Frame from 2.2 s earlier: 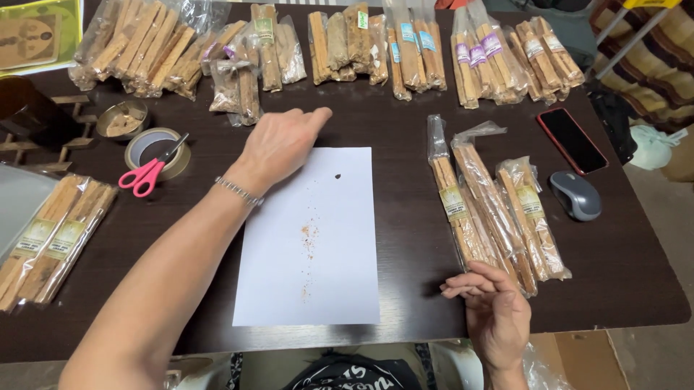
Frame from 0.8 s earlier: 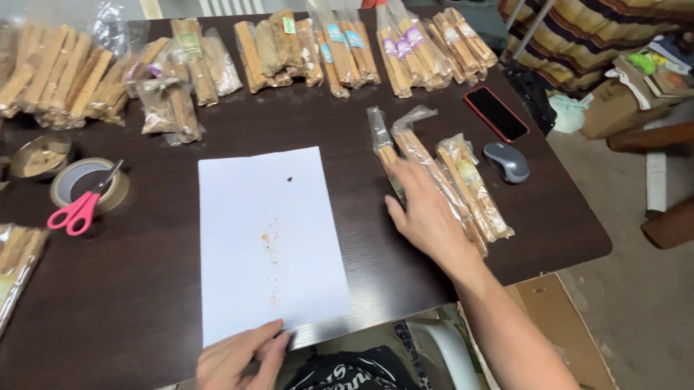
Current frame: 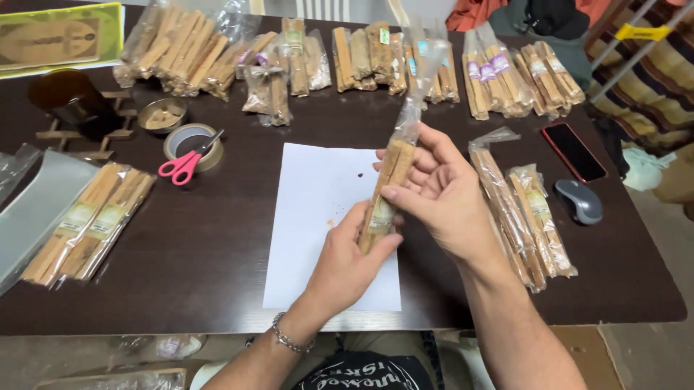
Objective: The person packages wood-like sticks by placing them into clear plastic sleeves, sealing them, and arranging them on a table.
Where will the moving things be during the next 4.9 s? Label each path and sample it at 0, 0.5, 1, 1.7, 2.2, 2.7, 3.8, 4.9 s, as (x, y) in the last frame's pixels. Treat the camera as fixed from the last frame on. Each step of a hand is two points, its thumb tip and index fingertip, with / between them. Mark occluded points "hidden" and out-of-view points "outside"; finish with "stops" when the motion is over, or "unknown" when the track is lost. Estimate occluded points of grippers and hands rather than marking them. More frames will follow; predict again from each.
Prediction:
clear plastic stick sleeve with green label: (393, 179) (356, 221) (308, 213) (267, 221) (268, 179) (284, 168) (309, 228) (284, 239)
left hand: (398, 238)/(395, 212) (353, 307)/(358, 279) (243, 303)/(243, 275) (178, 236)/(176, 243) (177, 122)/(168, 146) (239, 96)/(227, 115) (258, 281)/(247, 280) (265, 297)/(255, 312)
right hand: (383, 194)/(403, 125) (392, 102)/(382, 105) (380, 111)/(371, 120) (359, 190)/(354, 179) (351, 210)/(348, 206) (350, 213)/(346, 209) (371, 177)/(364, 175) (285, 365)/(264, 322)

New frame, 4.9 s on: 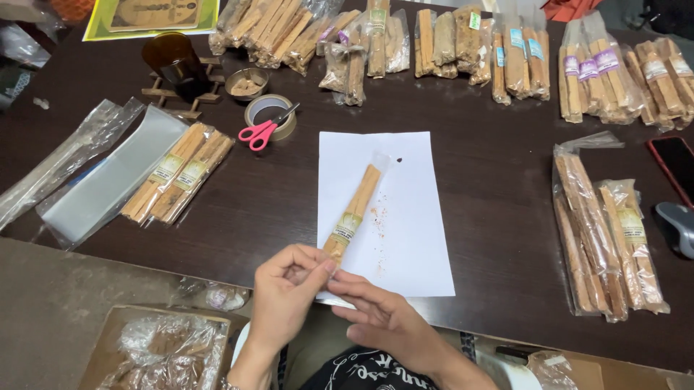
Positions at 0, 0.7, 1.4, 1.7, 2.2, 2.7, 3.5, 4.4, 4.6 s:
clear plastic stick sleeve with green label: (354, 213) (337, 245) (339, 250) (336, 250) (336, 249) (341, 236) (348, 209) (362, 222) (360, 225)
white sheet of paper: (383, 211) (383, 211) (383, 211) (383, 211) (383, 211) (383, 211) (391, 196) (385, 183) (380, 176)
left hand: (330, 265)/(320, 278) (322, 311)/(330, 309) (311, 312)/(296, 291) (316, 317)/(309, 308) (319, 317)/(313, 338) (327, 292)/(316, 268) (324, 259)/(310, 270) (321, 254)/(327, 268) (315, 252)/(329, 247)
right hand: (345, 332)/(329, 289) (331, 340)/(306, 288) (334, 332)/(311, 292) (334, 340)/(308, 290) (336, 322)/(316, 279) (343, 331)/(321, 278) (428, 266)/(425, 233) (425, 257)/(420, 221) (423, 250)/(420, 218)

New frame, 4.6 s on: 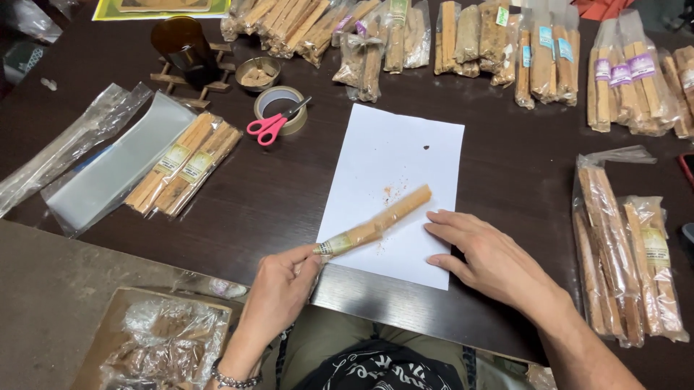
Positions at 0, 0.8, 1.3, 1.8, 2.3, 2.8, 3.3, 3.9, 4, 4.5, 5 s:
clear plastic stick sleeve with green label: (367, 230) (393, 214) (335, 247) (362, 224) (352, 208) (358, 212) (355, 208) (353, 209) (353, 208) (357, 200) (352, 201)
left hand: (318, 256)/(333, 250) (332, 262)/(326, 286) (322, 269)/(317, 292) (345, 267)/(319, 253) (328, 254)/(301, 283) (336, 253)/(314, 243) (325, 250)/(317, 267) (340, 260)/(315, 240) (336, 254)/(318, 246) (330, 238)/(317, 263) (332, 239)/(318, 245)
right hand: (430, 261)/(429, 226) (330, 260)/(318, 244) (332, 261)/(320, 233) (405, 213)/(403, 157) (407, 215)/(404, 158) (405, 210)/(405, 154) (407, 212)/(407, 153) stops

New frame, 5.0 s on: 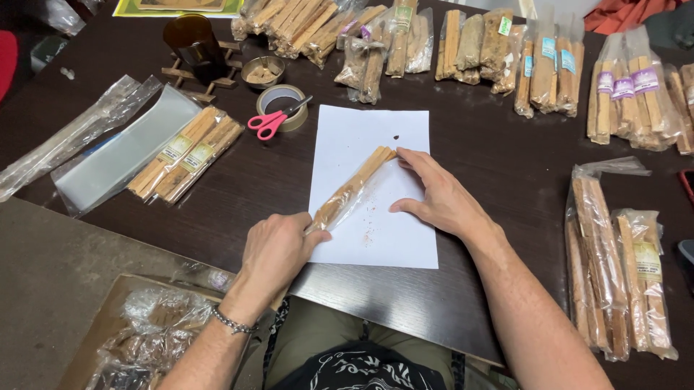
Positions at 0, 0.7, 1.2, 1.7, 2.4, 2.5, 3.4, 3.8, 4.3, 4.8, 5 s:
clear plastic stick sleeve with green label: (342, 200) (338, 201) (335, 199) (326, 205) (323, 205) (319, 210) (308, 254) stops
left hand: (319, 236)/(306, 241) (319, 237)/(307, 227) (313, 228)/(307, 239) (307, 233)/(305, 242) (311, 217)/(308, 237) (316, 221)/(310, 236) (333, 223)/(325, 231) (322, 216)/(321, 228) (334, 215)/(328, 224) (344, 212)/(337, 215) (336, 208)/(333, 211)

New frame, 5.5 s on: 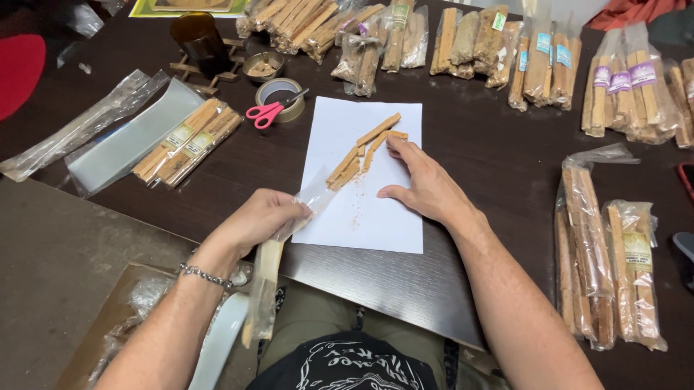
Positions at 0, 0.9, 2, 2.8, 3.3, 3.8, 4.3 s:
clear plastic stick sleeve with green label: (270, 255) (292, 144) (447, 119) (471, 134) (475, 133) stops
short flat wooden stick: (342, 165) (342, 165) hidden (327, 151) (326, 141) (339, 143) (339, 143)
long flat wooden stick: (378, 129) (378, 129) (378, 129) (378, 129) (378, 129) (379, 125) (360, 121)
left hand: (303, 213)/(301, 226) (288, 116)/(300, 116) (361, 109)/(353, 92) (327, 169)/(328, 155) (315, 189)/(329, 153) (368, 137)/(367, 117) (355, 133)/(350, 115)
right hand: (381, 197)/(389, 140) (312, 233)/(314, 181) (426, 177)/(434, 155) (452, 174)/(466, 150) (456, 173)/(470, 148) stops

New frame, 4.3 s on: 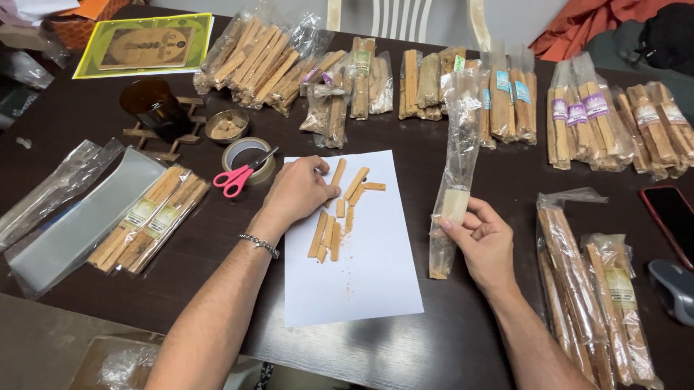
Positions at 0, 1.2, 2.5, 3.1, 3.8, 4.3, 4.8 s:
clear plastic stick sleeve with green label: (457, 179) (458, 178) (460, 177) (461, 177) (460, 176) (430, 153) (439, 161)
thin wooden stick: (356, 183) (347, 181) (344, 171) (343, 182) stops
left hand: (333, 192)/(325, 171) (346, 186)/(330, 188) (353, 169)/(357, 156) (346, 188)/(341, 175) (345, 221)/(336, 221) (313, 224)/(312, 228) (338, 213)/(332, 194)
right hand: (442, 224)/(452, 196) (443, 222)/(454, 195) (445, 221)/(455, 194) (446, 220)/(456, 194) (445, 219)/(456, 193) (431, 197)/(435, 181) unknown

